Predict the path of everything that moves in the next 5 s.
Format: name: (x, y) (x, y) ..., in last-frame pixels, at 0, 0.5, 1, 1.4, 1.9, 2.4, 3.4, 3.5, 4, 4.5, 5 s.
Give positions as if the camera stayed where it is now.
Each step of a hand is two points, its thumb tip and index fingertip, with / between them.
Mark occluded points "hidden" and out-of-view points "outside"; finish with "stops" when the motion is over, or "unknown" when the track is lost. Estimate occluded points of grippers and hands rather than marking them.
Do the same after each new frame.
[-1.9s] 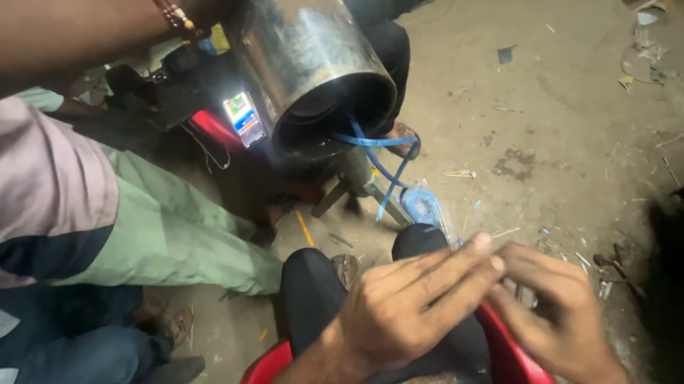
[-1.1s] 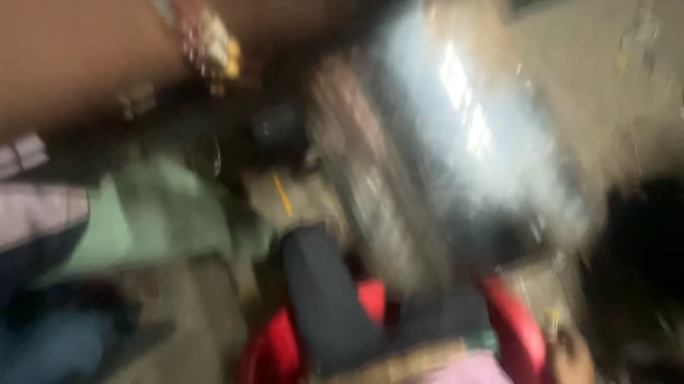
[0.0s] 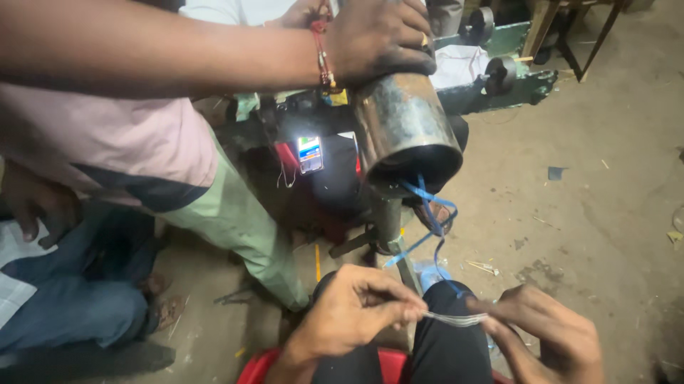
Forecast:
thin white wire loop: (454, 318) (478, 305) (473, 263) (473, 271) (486, 231) (478, 216) hidden hidden (419, 205) (414, 218) (418, 215)
blue plastic strip: (438, 208) (438, 208) (438, 208) (438, 208) (438, 208) (438, 208) (438, 208) (438, 208) (438, 208) (438, 208) (472, 191)
left hand: (415, 308)/(423, 305) (405, 282)/(409, 275) (404, 266)/(408, 259) (392, 264)/(397, 261) (388, 228)/(390, 202) (417, 233)/(408, 189) (384, 223)/(390, 198) (383, 219)/(391, 192) (395, 212)/(409, 177) (390, 209)/(403, 190) (392, 210)/(407, 185)
right hand: (483, 324)/(480, 301) (491, 316)/(485, 277) (470, 279)/(465, 270) (483, 276)/(479, 276) (521, 238)/(512, 243) (466, 212)/(467, 204) (423, 214)/(426, 182) (426, 214)/(429, 185) (437, 226)/(452, 184) (471, 221)/(474, 198) (538, 200)/(526, 199)

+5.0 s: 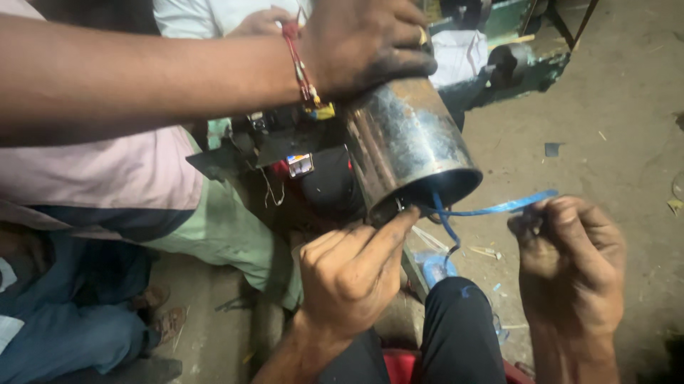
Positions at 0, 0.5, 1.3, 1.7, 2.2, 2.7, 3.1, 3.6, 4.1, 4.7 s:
thin white wire loop: (427, 238) (432, 231) (420, 226) (418, 232) (424, 233) (421, 235) (425, 236) (428, 238) hidden hidden
blue plastic strip: (492, 209) (437, 220) (469, 229) (497, 243) (475, 197) (420, 232) (416, 229) (434, 225) (426, 220) (426, 223)
left hand: (397, 232)/(413, 205) (415, 237)/(422, 203) (402, 238)/(403, 187) (395, 233)/(398, 194) (384, 238)/(399, 195) (389, 237)/(403, 197) (391, 240)/(403, 207) (405, 242)/(411, 209) (393, 234)/(400, 209) (386, 242)/(399, 221)
right hand: (562, 205)/(547, 205) (460, 231)/(449, 215) (492, 249)/(494, 232) (650, 255)/(639, 240) (494, 212)/(509, 221) (466, 198)/(464, 198) (456, 198)/(457, 192) (465, 201)/(472, 192) (456, 216)/(466, 201) (445, 246)/(436, 210)

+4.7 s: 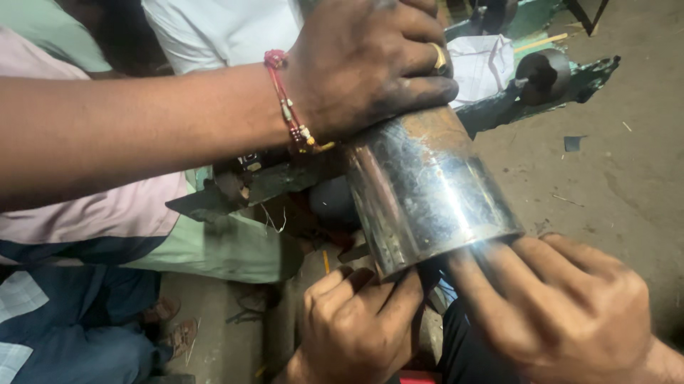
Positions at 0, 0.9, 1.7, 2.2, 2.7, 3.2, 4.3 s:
thin white wire loop: hidden (475, 366) (495, 355) (464, 295) (462, 289) (466, 294) hidden
left hand: (404, 289)/(419, 262) (428, 352)/(433, 318) (471, 344)/(450, 307) (424, 272)/(429, 263) (424, 277)/(430, 269) (444, 284)/(427, 281) (422, 307)/(405, 308)
right hand: (475, 291)/(463, 249) (493, 289)/(487, 245) (534, 337)/(540, 250) (525, 303)/(519, 247) (510, 273)/(513, 243) (467, 259)/(500, 238) (459, 270)/(467, 257)

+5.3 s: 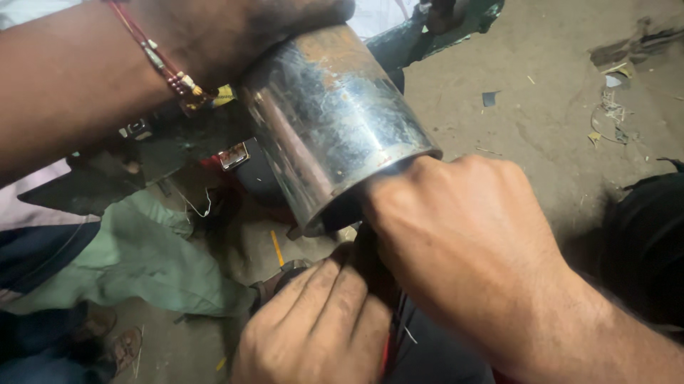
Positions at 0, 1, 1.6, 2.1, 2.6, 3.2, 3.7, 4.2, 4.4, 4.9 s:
blue plastic strip: hidden (407, 233) (415, 179) (410, 171) (383, 207) hidden hidden hidden hidden hidden
left hand: (366, 294)/(367, 278) (367, 255)/(353, 196) (354, 219)/(355, 187) (345, 232)/(352, 184) (343, 230)/(348, 198) (355, 227)/(350, 196) (342, 227)/(342, 203) (352, 232)/(351, 225) (362, 235)/(357, 221) (373, 228)/(357, 230)
right hand: (413, 229)/(422, 226) (456, 225)/(439, 174) (440, 241)/(434, 186) (432, 223)/(427, 176) (410, 212)/(404, 161) (403, 190)/(397, 171) (399, 210)/(405, 178) (400, 210)/(405, 186) (393, 210)/(402, 180) (426, 198)/(439, 176)

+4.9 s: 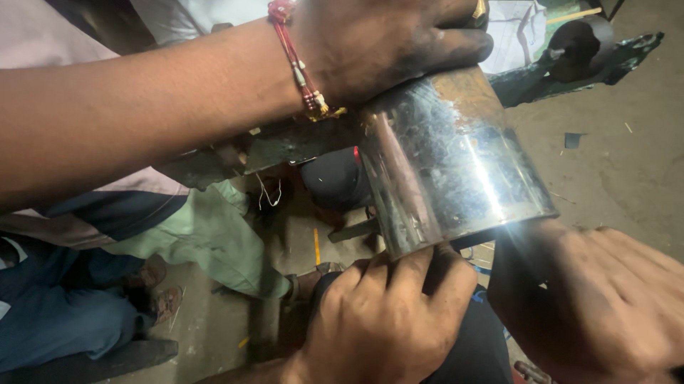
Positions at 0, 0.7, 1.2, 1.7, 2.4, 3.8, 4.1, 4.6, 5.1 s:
thin white wire loop: hidden hidden hidden hidden hidden (481, 287) (514, 276) (507, 270) (496, 346)
blue plastic strip: hidden hidden hidden hidden hidden (474, 254) (511, 233) (554, 183) (470, 233)
left hand: (456, 271)/(437, 268) (418, 285)/(427, 267) (428, 288)/(425, 266) (425, 293)/(411, 291) (414, 307)/(435, 286) (473, 308)/(483, 305) (477, 288)/(485, 276) (475, 279)/(481, 264) (494, 350)/(502, 343)
right hand: (518, 252)/(540, 233) (479, 257)/(478, 235) (469, 248)/(483, 248) (455, 244)/(483, 242) (461, 245)/(492, 239) (517, 310)/(530, 303) (551, 277)/(543, 266) (555, 222)/(557, 204) (569, 255)/(559, 227)

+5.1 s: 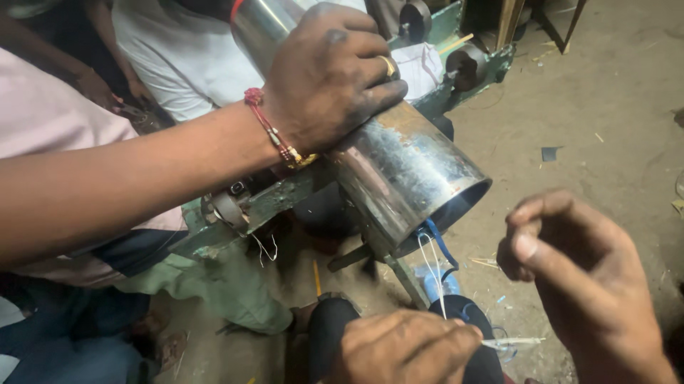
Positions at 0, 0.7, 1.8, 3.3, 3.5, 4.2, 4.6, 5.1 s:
thin white wire loop: (465, 333) (446, 382) (411, 314) hidden hidden hidden hidden hidden
blue plastic strip: (438, 240) (433, 226) (484, 206) (440, 255) (442, 253) (443, 218) (439, 268) (338, 249)
left hand: (465, 337)/(468, 329) (421, 368)/(421, 357) (402, 310)/(406, 295) (355, 239)/(352, 227) (355, 239)/(353, 225) (374, 259)/(379, 231) (357, 257)/(361, 221) (323, 243)/(329, 216)
right hand: (519, 249)/(510, 227) (450, 237)/(455, 216) (479, 217)/(461, 205) (386, 244)/(430, 195) (385, 248)/(423, 197) (415, 256)/(407, 245) (382, 277)/(373, 272) (351, 302)/(343, 281)

